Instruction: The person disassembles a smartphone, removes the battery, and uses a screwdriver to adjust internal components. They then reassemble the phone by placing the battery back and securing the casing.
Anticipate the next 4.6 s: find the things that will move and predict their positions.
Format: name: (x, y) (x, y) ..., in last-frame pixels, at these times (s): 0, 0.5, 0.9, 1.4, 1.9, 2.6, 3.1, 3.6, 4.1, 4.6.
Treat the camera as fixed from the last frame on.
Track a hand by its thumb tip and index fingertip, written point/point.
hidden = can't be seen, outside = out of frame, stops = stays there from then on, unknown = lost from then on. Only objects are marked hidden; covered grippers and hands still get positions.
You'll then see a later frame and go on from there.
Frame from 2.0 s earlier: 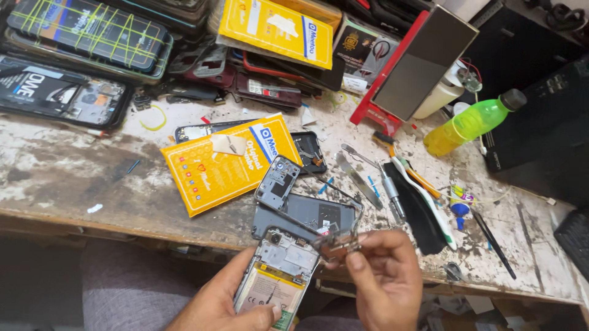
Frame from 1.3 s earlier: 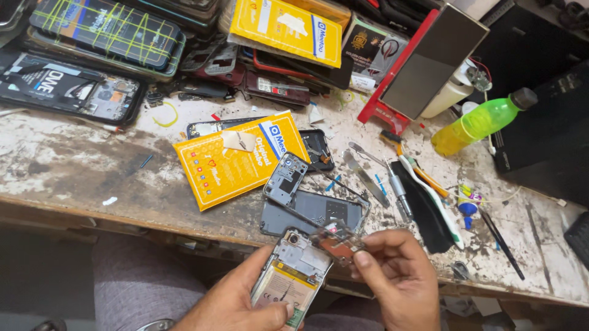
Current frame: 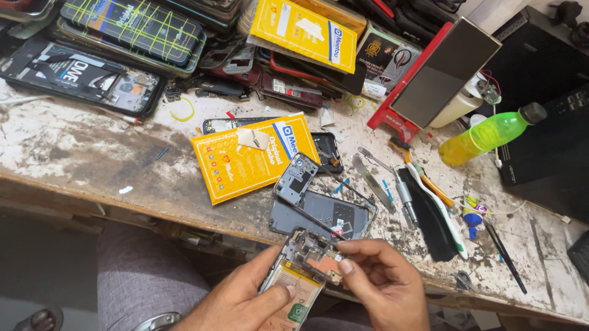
opened smartphone with exposed battery: (294, 290) (292, 299) (289, 299) (292, 295) (293, 295) (286, 296) stops
phone motherboard with copper patch: (317, 255) (325, 241) (321, 242) (315, 256) (314, 257) (312, 256) (311, 257) (310, 255) (310, 253) (308, 258)
left hand: (283, 291)/(300, 247) (277, 253)/(300, 264) (284, 244)/(308, 258) (296, 260)/(304, 277) (297, 281)/(314, 269) (291, 276)/(312, 271) (293, 274)/(310, 272) (292, 270)/(309, 268) (292, 261)/(312, 267) (293, 264)/(311, 269)
right hand: (347, 266)/(346, 248) (349, 254)/(352, 236) (347, 258)/(349, 239) (344, 259)/(340, 242) (339, 256)/(333, 244) (333, 259)/(333, 247) (336, 258)/(333, 247) (333, 256)/(330, 246) (335, 251)/(331, 241) (334, 261)/(331, 252)

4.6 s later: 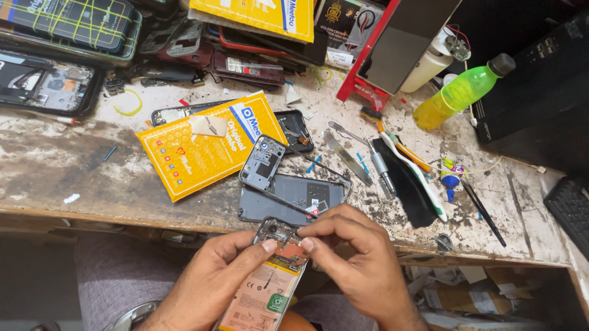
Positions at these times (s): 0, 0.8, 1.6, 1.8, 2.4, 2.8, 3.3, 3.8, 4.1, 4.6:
phone motherboard with copper patch: (283, 243) (289, 247) (291, 246) (292, 245) (294, 250) (297, 250) (294, 248) stops
left hand: (269, 250)/(289, 252) (268, 249)/(291, 254) (260, 242)/(282, 259) (259, 241)/(283, 258) (266, 248)/(290, 262) (262, 244)/(288, 262) (264, 245)/(278, 242) (270, 234)/(276, 227) (267, 232)/(277, 231) (269, 237)/(277, 229)
right hand: (309, 242)/(305, 234) (320, 255)/(319, 247) (321, 254)/(320, 235) (324, 252)/(325, 237) (322, 256)/(322, 237) (314, 258)/(311, 238) (314, 257)/(312, 239) (308, 245)/(304, 230) (305, 246)/(302, 231) (308, 250)/(308, 236)

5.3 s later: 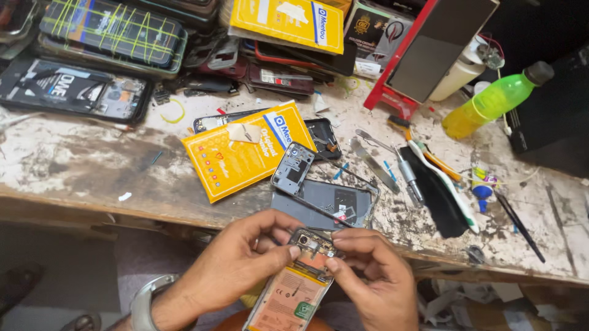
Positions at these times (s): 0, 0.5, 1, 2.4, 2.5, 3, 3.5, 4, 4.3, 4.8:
left hand: (291, 253)/(299, 235) (284, 248)/(289, 241) (296, 261)/(296, 238) (290, 269)/(291, 241) (292, 268)/(293, 244) (291, 266)/(292, 242) (287, 252)/(292, 245) (283, 249)/(284, 245) stops
right hand: (332, 262)/(338, 245) (326, 263)/(330, 239) (327, 266)/(327, 240) (335, 264)/(340, 257) (336, 262)/(341, 254) (334, 258)/(341, 233) (326, 261)/(327, 240) stops

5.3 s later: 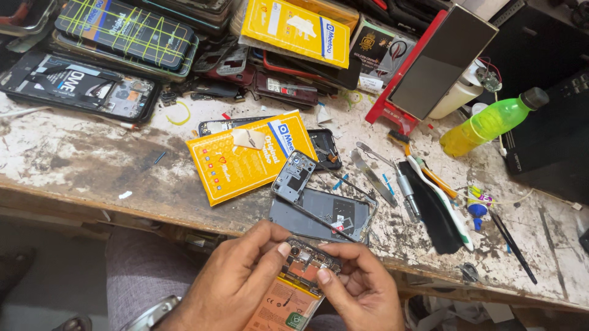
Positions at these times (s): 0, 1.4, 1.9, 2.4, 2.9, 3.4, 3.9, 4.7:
opened smartphone with exposed battery: (292, 296) (293, 290) (300, 288) stops
left hand: (281, 249)/(284, 245) (287, 268)/(283, 237) (293, 277)/(297, 246) (298, 288)/(301, 247) (298, 289)/(299, 248) (299, 290)/(296, 247) (300, 285)/(307, 251) (298, 286)/(306, 244)
right hand: (323, 274)/(324, 249) (321, 268)/(320, 244) (329, 263)/(327, 244) (312, 270)/(324, 235) (307, 272)/(315, 237) (307, 270)/(313, 237) (310, 268)/(314, 231) (309, 265)/(310, 231)

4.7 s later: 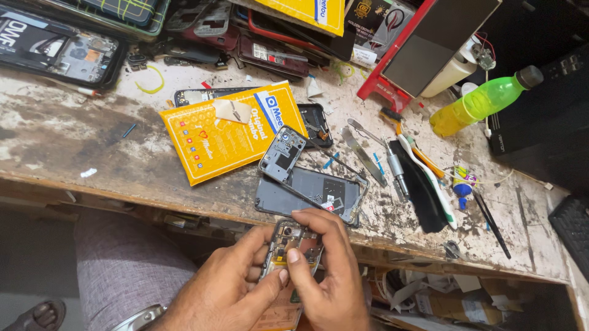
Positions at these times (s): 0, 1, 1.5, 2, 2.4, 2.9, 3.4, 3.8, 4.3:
left hand: (283, 274)/(292, 229) (284, 275)/(291, 240) (282, 275)/(287, 232) (286, 277)/(294, 236) (284, 278)/(289, 233) (277, 276)/(282, 237) (277, 278)/(283, 242) (274, 273)/(279, 237) (280, 278)/(284, 240)
right hand: (296, 252)/(298, 217) (305, 257)/(314, 222) (301, 255)/(313, 220) (296, 256)/(314, 222) (292, 256)/(311, 222) (320, 258)/(326, 220) (307, 258)/(320, 223) (306, 255)/(318, 219) (310, 270)/(310, 251)

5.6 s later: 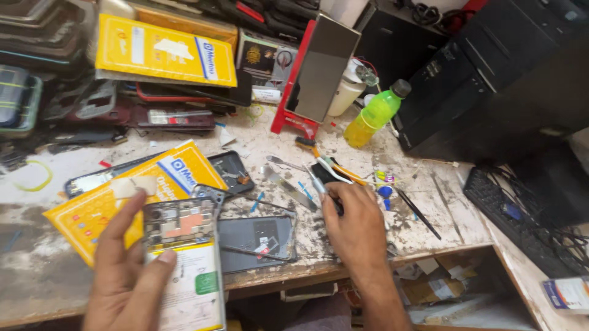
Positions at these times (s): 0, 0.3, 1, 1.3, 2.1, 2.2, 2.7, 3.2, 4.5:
opened smartphone with exposed battery: (186, 268) (194, 268) (204, 266) (207, 266) (209, 271) stops
phone motherboard with copper patch: (180, 222) (193, 219) (205, 220) (211, 222) stops
silver precision screwdriver: (319, 188) (317, 183) (340, 212) (324, 222) (315, 221) (314, 224) (272, 238) (268, 236) (268, 245)
left hand: (171, 259)/(140, 198) (182, 253)/(171, 203) (194, 252)/(198, 217) (207, 259)/(205, 221) (208, 256)/(212, 222) (206, 259)/(215, 224) (209, 262)/(227, 234) (208, 261)/(227, 232) (220, 255)/(223, 246)
right hand: (325, 197)/(331, 188) (320, 186)/(326, 175) (343, 220)/(349, 203) (324, 233)/(351, 213) (323, 229)/(341, 214) (327, 229)/(343, 217) (294, 247)/(304, 237) (290, 246)/(301, 235) (292, 250)/(304, 241)

